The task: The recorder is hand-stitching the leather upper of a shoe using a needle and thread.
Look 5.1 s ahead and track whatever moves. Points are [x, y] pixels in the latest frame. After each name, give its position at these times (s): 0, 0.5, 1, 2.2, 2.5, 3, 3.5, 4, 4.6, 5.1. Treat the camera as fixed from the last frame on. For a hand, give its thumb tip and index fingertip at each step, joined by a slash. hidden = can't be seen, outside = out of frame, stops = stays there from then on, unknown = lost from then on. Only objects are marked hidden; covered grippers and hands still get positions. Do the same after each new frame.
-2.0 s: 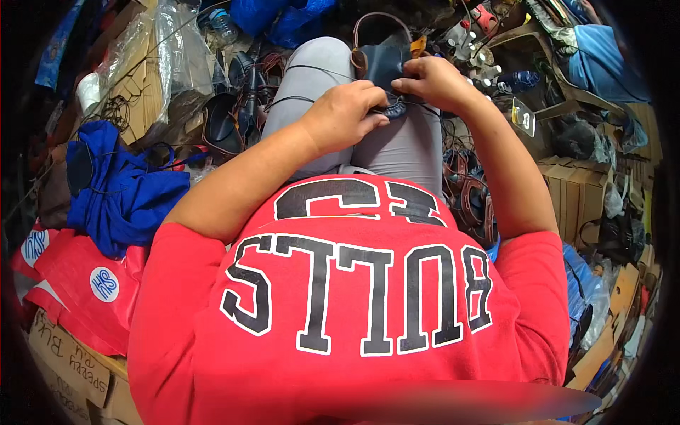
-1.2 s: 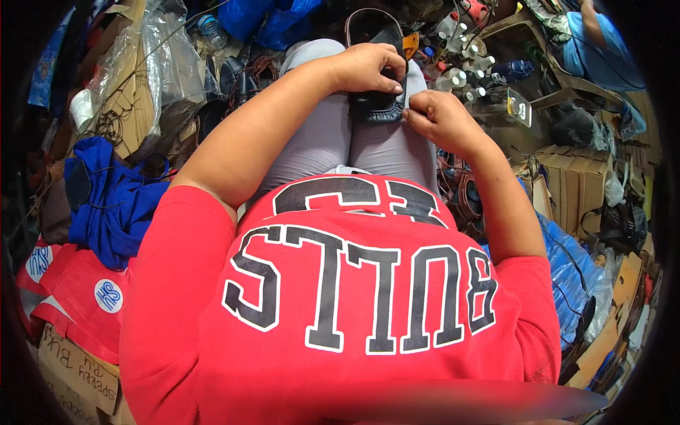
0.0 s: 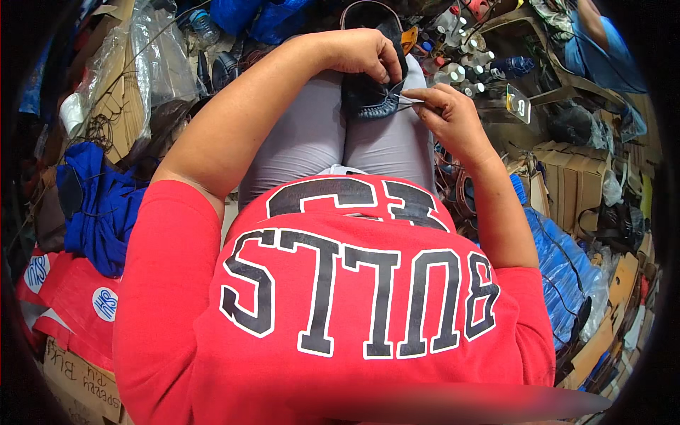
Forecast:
long black thread: [405, 107] [408, 110] [406, 106] [411, 104] [408, 105] [409, 106] [408, 103] [407, 101] [385, 93] [390, 94]
thin metal needle: hidden hidden hidden hidden hidden hidden hidden hidden [364, 85] [379, 89]
left hand: [382, 85]/[394, 81] [391, 87]/[400, 84] [383, 88]/[396, 82] [386, 90]/[402, 84] [384, 89]/[398, 82] [380, 87]/[392, 85] [381, 88]/[399, 84] [382, 88]/[398, 83] [335, 89]/[350, 87] [358, 87]/[370, 83]

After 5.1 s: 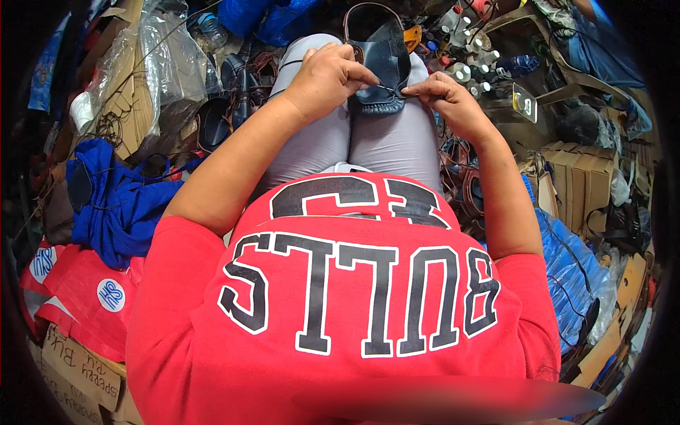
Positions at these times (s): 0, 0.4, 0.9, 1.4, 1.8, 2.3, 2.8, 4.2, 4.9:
long black thread: [393, 91] [393, 92] [394, 93] [393, 93] [394, 92] [400, 90] [400, 91] [418, 98] [419, 92]
thin metal needle: [401, 92] [401, 92] [401, 93] [399, 91] [398, 91] [386, 88] [377, 87] hidden hidden
thin metal needle: [382, 86] [383, 88] [386, 88] [385, 88] [394, 88] [404, 88] [412, 92] hidden [508, 135]
left hand: [362, 85]/[373, 80] [362, 85]/[372, 83] [365, 87]/[378, 86] [364, 86]/[379, 84] [373, 86]/[386, 82] [382, 94]/[375, 84] [363, 83]/[362, 77] [275, 74]/[276, 73] [116, 102]/[113, 97]
right hand: [428, 103]/[406, 93] [435, 107]/[406, 91] [431, 107]/[405, 92] [431, 105]/[404, 91] [422, 105]/[401, 91] [407, 99]/[401, 87] [420, 92]/[421, 91] [465, 99]/[466, 97] [516, 140]/[515, 135]

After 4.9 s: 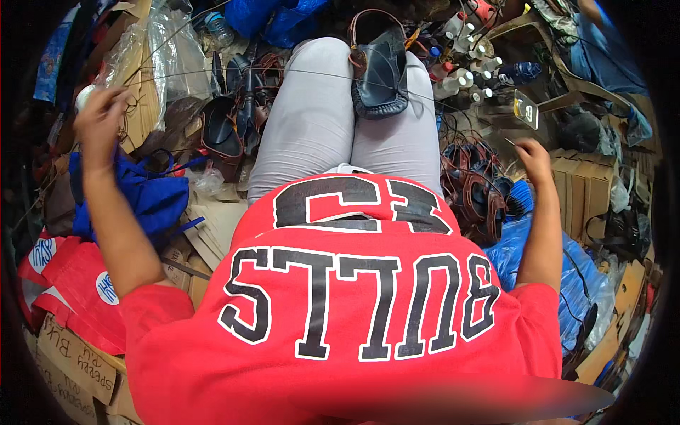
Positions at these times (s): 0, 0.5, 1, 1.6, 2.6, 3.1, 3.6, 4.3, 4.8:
long black thread: [423, 98] [421, 100] [419, 99] [418, 100] [417, 101] [414, 102] [412, 105] [401, 90] [418, 84]
thin metal needle: [510, 142] [473, 120] [411, 93] [412, 96] [410, 94] [408, 96] [406, 97] hidden hidden
left hand: [125, 95]/[123, 90] [382, 88]/[396, 64] [399, 93]/[399, 79] [400, 93]/[398, 84] [400, 90]/[401, 83] [397, 92]/[401, 88] [387, 92]/[404, 90] [391, 81]/[399, 69] [309, 81]/[306, 79]
right hand: [517, 147]/[516, 143] [450, 101]/[445, 93] [424, 94]/[418, 90] [424, 99]/[421, 94] [424, 96]/[420, 91] [419, 101]/[415, 94] [421, 108]/[411, 97] [409, 96]/[404, 92] [557, 130]/[539, 98]

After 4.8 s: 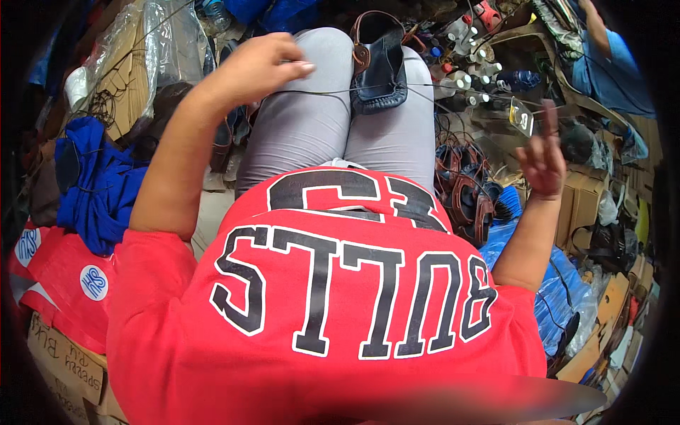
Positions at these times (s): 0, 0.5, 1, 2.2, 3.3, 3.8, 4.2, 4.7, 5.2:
long black thread: [421, 85] [422, 97] [420, 99] [409, 110] [418, 110] [415, 111] [416, 112] stops
thin metal needle: hidden hidden hidden hidden [440, 117] [410, 95] stops
left hand: [307, 73]/[303, 70] [341, 2]/[341, 41] [287, 8]/[272, 39] [394, 90]/[395, 71] [400, 85]/[399, 73] [396, 84]/[405, 81] [395, 84]/[408, 83] [396, 91]/[414, 87] [393, 91]/[413, 86]
right hand: [554, 143]/[540, 110] [456, 126]/[464, 137] [479, 139]/[485, 148] [399, 80]/[421, 80] [444, 133]/[445, 132] [431, 110]/[421, 98] stops

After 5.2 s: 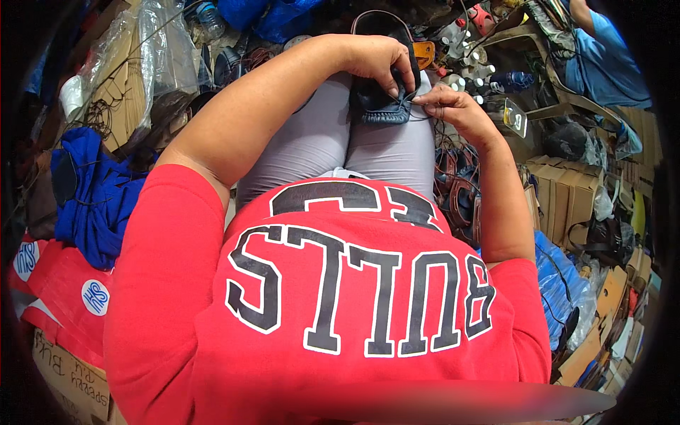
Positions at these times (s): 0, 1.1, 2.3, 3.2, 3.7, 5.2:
long black thread: [418, 117] [411, 117] [409, 114] [410, 116] [406, 115] [397, 100]
thin metal needle: hidden [385, 94] [387, 96] [387, 96] [405, 101] hidden
thin metal needle: [410, 102] [400, 102] [402, 100] [402, 100] [385, 99] hidden
left hand: [390, 98]/[410, 92] [365, 90]/[378, 87] [364, 93]/[379, 93] [360, 91]/[378, 92] [376, 104]/[379, 93] [367, 98]/[372, 94]
right hand: [426, 112]/[414, 101] [421, 114]/[406, 102] [416, 114]/[407, 99] [417, 114]/[407, 101] [410, 111]/[402, 99] [418, 101]/[417, 98]

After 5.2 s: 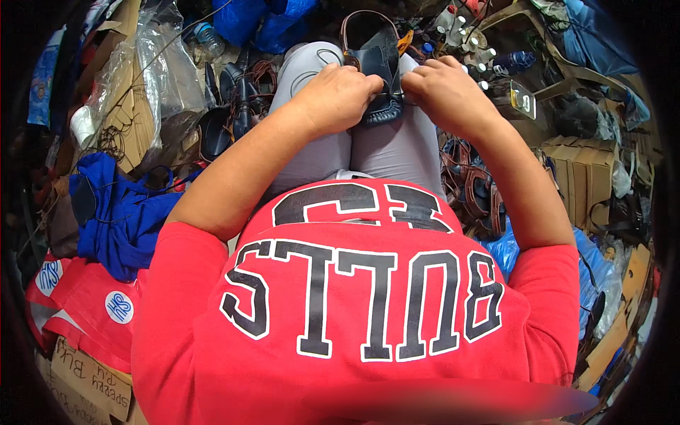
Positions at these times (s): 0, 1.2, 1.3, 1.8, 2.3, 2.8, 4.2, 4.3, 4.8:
long black thread: [395, 95] [326, 70] [332, 76] [411, 96] [416, 101] [412, 105] [414, 81] [412, 79] [416, 98]
left hand: [366, 96]/[371, 92] [397, 128]/[398, 136] [360, 137]/[359, 141] [98, 116]/[90, 112] [390, 92]/[390, 74] [387, 95]/[397, 88] [296, 87]/[286, 87] [296, 52]/[279, 69] [267, 18]/[269, 43]
right hand: [417, 92]/[415, 90] [426, 52]/[413, 60] [411, 99]/[410, 102] [531, 172]/[531, 166] [422, 91]/[415, 85] [417, 104]/[409, 96] [561, 117]/[535, 82] [536, 118]/[514, 87] [470, 128]/[474, 133]

